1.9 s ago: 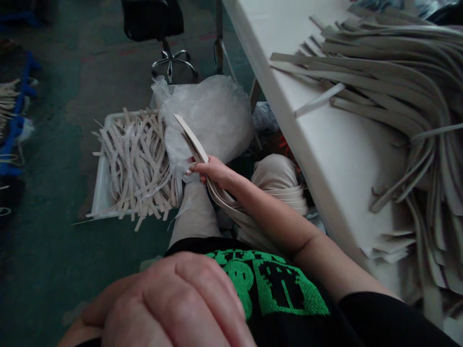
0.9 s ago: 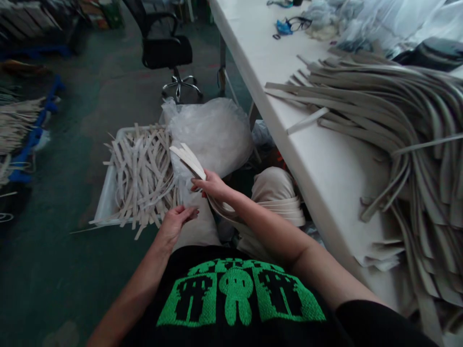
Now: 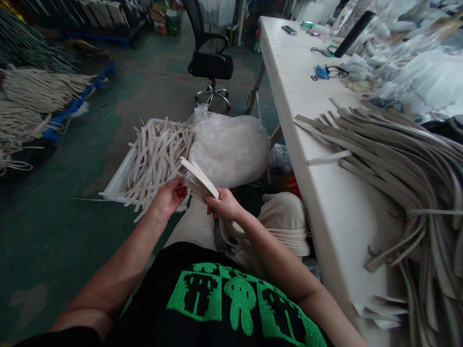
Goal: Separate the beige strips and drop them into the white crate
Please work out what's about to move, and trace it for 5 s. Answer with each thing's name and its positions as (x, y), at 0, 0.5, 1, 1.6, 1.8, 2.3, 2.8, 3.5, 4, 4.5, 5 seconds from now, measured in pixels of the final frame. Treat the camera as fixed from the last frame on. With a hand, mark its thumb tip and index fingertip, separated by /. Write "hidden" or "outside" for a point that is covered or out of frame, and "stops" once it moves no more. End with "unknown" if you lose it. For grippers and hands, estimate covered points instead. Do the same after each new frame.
bundle of beige strips: (213, 192) (210, 195) (210, 195) (207, 195) (211, 194) (227, 190) (208, 217) (211, 217) (216, 218) (219, 207) (221, 209)
beige strip: hidden hidden hidden hidden (197, 194) (202, 198) (185, 216) hidden hidden hidden hidden
clear plastic sleeve: (185, 183) (181, 188) (176, 187) (177, 189) (177, 186) (173, 183) (164, 197) (153, 203) (165, 192) (194, 210) (199, 211)
left hand: (182, 173)/(180, 180) (182, 176)/(179, 181) (184, 181)/(180, 185) (193, 186)/(188, 188) (193, 187)/(189, 190) (181, 182)/(177, 186) (172, 200)/(167, 202) (186, 207)/(182, 209) (190, 207)/(186, 207) (205, 215)/(202, 217) (204, 208)/(200, 210)
right hand: (204, 200)/(206, 201) (202, 203)/(204, 205) (203, 203)/(206, 203) (202, 202)/(206, 203) (200, 198)/(205, 201) (211, 190)/(217, 195) (198, 235)/(204, 230) (207, 231)/(210, 230) (210, 230)/(214, 229) (214, 220)/(218, 220) (214, 221)/(218, 221)

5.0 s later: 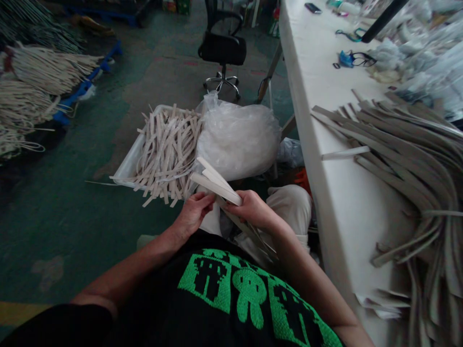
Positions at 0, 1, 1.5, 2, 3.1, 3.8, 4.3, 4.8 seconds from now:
bundle of beige strips: (231, 198) (252, 219) (255, 219) (292, 240) (262, 219) (283, 209) (261, 199) outside
beige strip: hidden hidden hidden (243, 191) (245, 216) (253, 217) (252, 210) (282, 240)
clear plastic sleeve: (210, 199) hidden hidden (224, 186) hidden (237, 195) (246, 204) (282, 240)
left hand: (216, 196)/(210, 197) (226, 208)/(221, 205) (238, 216)/(235, 211) (258, 212)/(256, 201) (238, 204)/(229, 200) (246, 207)/(244, 201) (247, 220)/(247, 211) unknown
right hand: (224, 209)/(228, 209) (250, 231)/(253, 235) (253, 234)/(255, 237) (278, 248)/(284, 257) (249, 227)/(256, 232) (264, 215)/(261, 214) (246, 213)/(247, 209) (390, 279)/(356, 267)

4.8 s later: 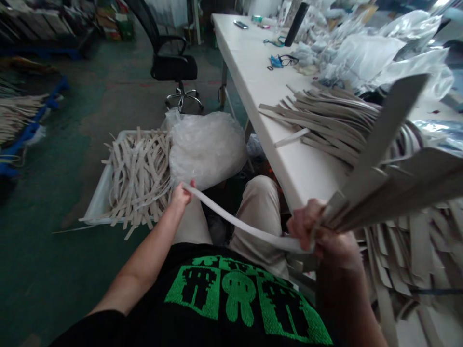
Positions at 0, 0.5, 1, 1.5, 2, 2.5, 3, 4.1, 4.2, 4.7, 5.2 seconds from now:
bundle of beige strips: (362, 202) (224, 177) (216, 177) (216, 172) (230, 166) (234, 167) (229, 167) (210, 178) (208, 182) (206, 186) (215, 177)
beige strip: (242, 227) (197, 262) (197, 234) (197, 236) (185, 227) (70, 203) (125, 154) hidden hidden hidden hidden
clear plastic sleeve: (242, 227) (197, 262) (197, 234) (197, 236) (185, 227) (70, 203) (125, 154) hidden hidden hidden hidden
clear plastic sleeve: hidden hidden hidden hidden hidden hidden hidden (176, 199) (176, 203) (194, 205) (207, 199)
right hand: (310, 229)/(302, 228) (207, 183)/(213, 190) (202, 181)/(207, 183) (205, 181)/(212, 184) (221, 170)/(227, 175) (220, 167)/(226, 175) (215, 169)/(222, 175) (198, 185)/(202, 189) (196, 188)/(199, 191) (196, 195)/(199, 191) (207, 185)/(208, 182)

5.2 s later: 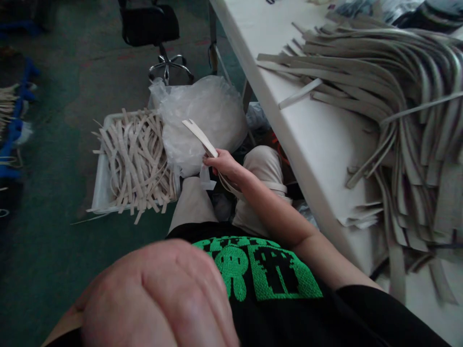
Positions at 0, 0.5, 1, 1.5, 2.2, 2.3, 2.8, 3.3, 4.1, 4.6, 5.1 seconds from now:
bundle of beige strips: (212, 152) (214, 151) (215, 152) (220, 153) (202, 165) (202, 165) (206, 167) (197, 186) (192, 186) (195, 177) (212, 179)
beige strip: hidden hidden hidden hidden hidden hidden (196, 176) hidden hidden hidden (202, 188)
clear plastic sleeve: (206, 177) (206, 182) (205, 189) (166, 169) (175, 163) (176, 163) (177, 166) hidden hidden hidden (172, 180)
left hand: outside (211, 199)/(208, 203) (213, 210)/(207, 215) (165, 159)/(165, 169) (179, 157)/(179, 165) (181, 159)/(180, 167) (186, 166)/(184, 172) unknown
right hand: (204, 163)/(204, 159) (207, 160)/(207, 156) (204, 157)/(206, 157) (208, 153)/(200, 163) (196, 177)/(197, 177) (197, 177)/(198, 176) (200, 178)/(200, 180) (201, 202)/(204, 202) (199, 203)/(201, 201) (200, 194)/(204, 194) (204, 193)/(211, 193)

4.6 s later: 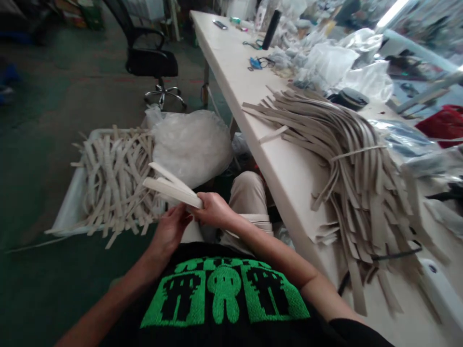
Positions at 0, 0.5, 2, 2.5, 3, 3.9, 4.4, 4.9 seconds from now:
bundle of beige strips: (187, 197) (203, 199) (208, 203) (194, 190) (206, 174) (214, 169) (213, 167) (221, 169)
beige strip: hidden (193, 208) (186, 224) (188, 227) (174, 215) (179, 213) outside (102, 169)
clear plastic sleeve: hidden (165, 199) (186, 224) (188, 227) (174, 215) (179, 213) outside (102, 169)
left hand: (181, 202)/(179, 206) (182, 201)/(187, 205) (147, 200)/(153, 199) unknown
right hand: (190, 213)/(194, 213) (195, 213)/(200, 213) (202, 228)/(212, 229) (183, 199)/(189, 201) (193, 184)/(196, 188) (203, 177)/(212, 179) (200, 171)/(206, 174) (209, 171)/(211, 176)

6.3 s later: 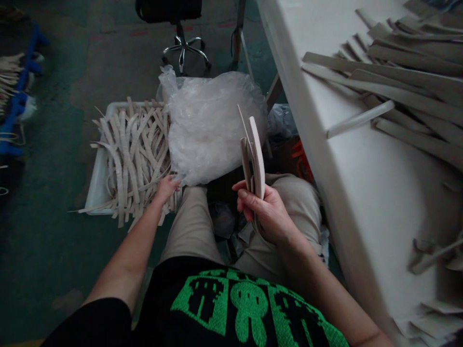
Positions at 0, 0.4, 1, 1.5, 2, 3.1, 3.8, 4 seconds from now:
bundle of beige strips: (255, 173) (239, 179) (210, 192) (222, 189) (222, 190) (238, 181) (225, 202) (216, 222)
clear plastic sleeve: (178, 179) (166, 186) (187, 222) (202, 223) (208, 230) (205, 225) (147, 225) (161, 211)
left hand: (180, 182)/(178, 181) (167, 191)/(165, 192) (190, 239)/(188, 225) (200, 250)/(187, 255) (187, 241)/(184, 215) (191, 256)/(187, 268) (124, 227)/(130, 228) (144, 205)/(145, 216)
right hand: (237, 190)/(233, 190) (222, 192)/(224, 195) (195, 206)/(196, 199) (207, 203)/(210, 196) (207, 206)/(210, 198) (217, 194)/(225, 186) (211, 207)/(209, 212) (202, 234)/(210, 240)

